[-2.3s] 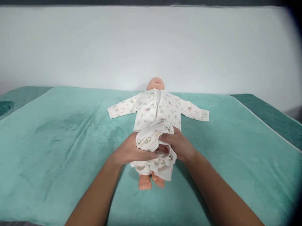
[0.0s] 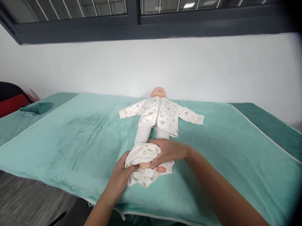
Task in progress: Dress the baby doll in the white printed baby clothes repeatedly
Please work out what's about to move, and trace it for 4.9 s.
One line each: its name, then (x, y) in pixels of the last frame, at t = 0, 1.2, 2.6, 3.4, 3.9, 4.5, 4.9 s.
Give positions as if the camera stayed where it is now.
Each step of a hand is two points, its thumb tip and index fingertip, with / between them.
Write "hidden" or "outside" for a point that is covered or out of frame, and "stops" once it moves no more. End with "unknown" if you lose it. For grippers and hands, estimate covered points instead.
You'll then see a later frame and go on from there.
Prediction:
white printed baby pants: (147, 162) (148, 151) (147, 162) (150, 148) (154, 139) (154, 138) (161, 139)
baby doll: (156, 122) (153, 116) (153, 116) (153, 116) (155, 113) (152, 109) (154, 109)
left hand: (138, 163)/(138, 157) (145, 126)/(141, 116) (132, 160)/(141, 154) (139, 127)/(139, 128) (143, 114)/(143, 117) (142, 130)/(145, 121) (146, 129)/(144, 126)
right hand: (152, 169)/(143, 152) (169, 133)/(178, 123) (164, 161)/(168, 157) (167, 138)/(164, 132) (168, 118)/(170, 120) (168, 126)/(167, 125) (174, 118)/(175, 121)

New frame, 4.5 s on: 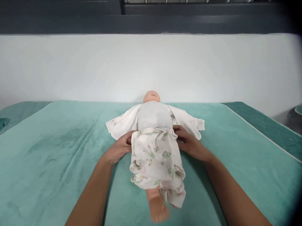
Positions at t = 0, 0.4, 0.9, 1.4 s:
white printed baby pants: (156, 160) (165, 160) (154, 158) (152, 150)
left hand: (140, 150)/(142, 137) (144, 149)/(142, 144) (134, 132)/(130, 131) (138, 120)/(138, 117)
right hand: (174, 144)/(171, 141) (179, 132)/(180, 134) (173, 127)/(176, 133) (170, 116)/(169, 119)

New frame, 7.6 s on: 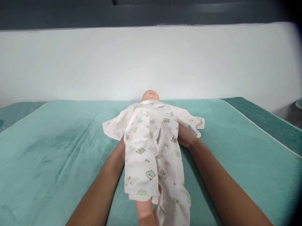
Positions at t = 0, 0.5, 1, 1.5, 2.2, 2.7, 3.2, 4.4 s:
white printed baby pants: (153, 157) (155, 154) (154, 154) (152, 153) (154, 146) (154, 147) (154, 149) (156, 150)
baby doll: (152, 126) (152, 124) (151, 122) (149, 121) (148, 119) (150, 119) (152, 123) (151, 122)
right hand: (166, 123)/(161, 127) (164, 131)/(163, 129) unknown

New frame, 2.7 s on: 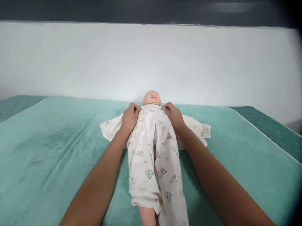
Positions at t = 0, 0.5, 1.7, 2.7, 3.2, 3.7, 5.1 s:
white printed baby pants: (155, 157) (155, 159) (157, 162) (154, 165) (156, 165) (152, 156) (156, 184)
baby doll: (153, 126) (155, 130) (154, 130) (154, 128) (154, 129) (153, 127) (157, 146)
left hand: (139, 108)/(139, 110) (133, 133)/(136, 132) (137, 136)/(142, 124) (143, 129)/(144, 124) (143, 127)/(144, 124) (138, 127)/(140, 120) outside
right hand: (164, 108)/(164, 111) (170, 127)/(166, 124) unknown

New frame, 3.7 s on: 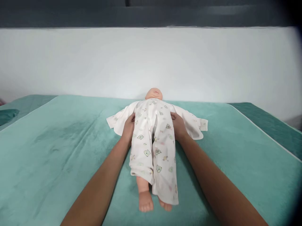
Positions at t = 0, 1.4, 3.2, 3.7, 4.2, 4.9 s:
white printed baby pants: (153, 144) (155, 160) (154, 154) (154, 149) (157, 154) (156, 163)
baby doll: (153, 119) (157, 132) (157, 132) (155, 126) (156, 129) (154, 130)
left hand: (141, 119)/(142, 113) outside (130, 151)/(133, 142) (146, 141)/(147, 133) (136, 143)/(139, 144) (118, 128)/(114, 128)
right hand: (167, 119)/(165, 114) (189, 217)/(182, 210) (182, 150)/(176, 141) (164, 136)/(161, 133) unknown

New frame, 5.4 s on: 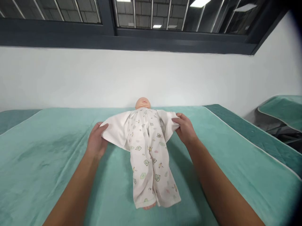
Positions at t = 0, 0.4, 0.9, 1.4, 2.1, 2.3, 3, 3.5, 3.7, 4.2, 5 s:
white printed baby shirt: (145, 126) (145, 123) (146, 130) (144, 131) (145, 130) (145, 130) (145, 131) (145, 132) (144, 130) stops
left hand: (109, 125)/(106, 128) (143, 143)/(143, 146) (141, 109)/(142, 108) (141, 110)/(139, 112) (143, 107)/(143, 107) (143, 108)/(142, 107) (142, 109)/(140, 106) (140, 113)/(142, 113) (141, 111)/(141, 115) (143, 115)/(142, 117) (144, 114)/(144, 116)
right hand: (173, 120)/(175, 118) (158, 139)/(151, 137) (143, 108)/(148, 110) (147, 110)/(148, 112) (146, 105)/(144, 107) (143, 108)/(143, 109) (142, 111)/(143, 109) (143, 111)/(146, 113) (144, 119)/(148, 118) (149, 117)/(149, 120) (146, 116)/(145, 116)

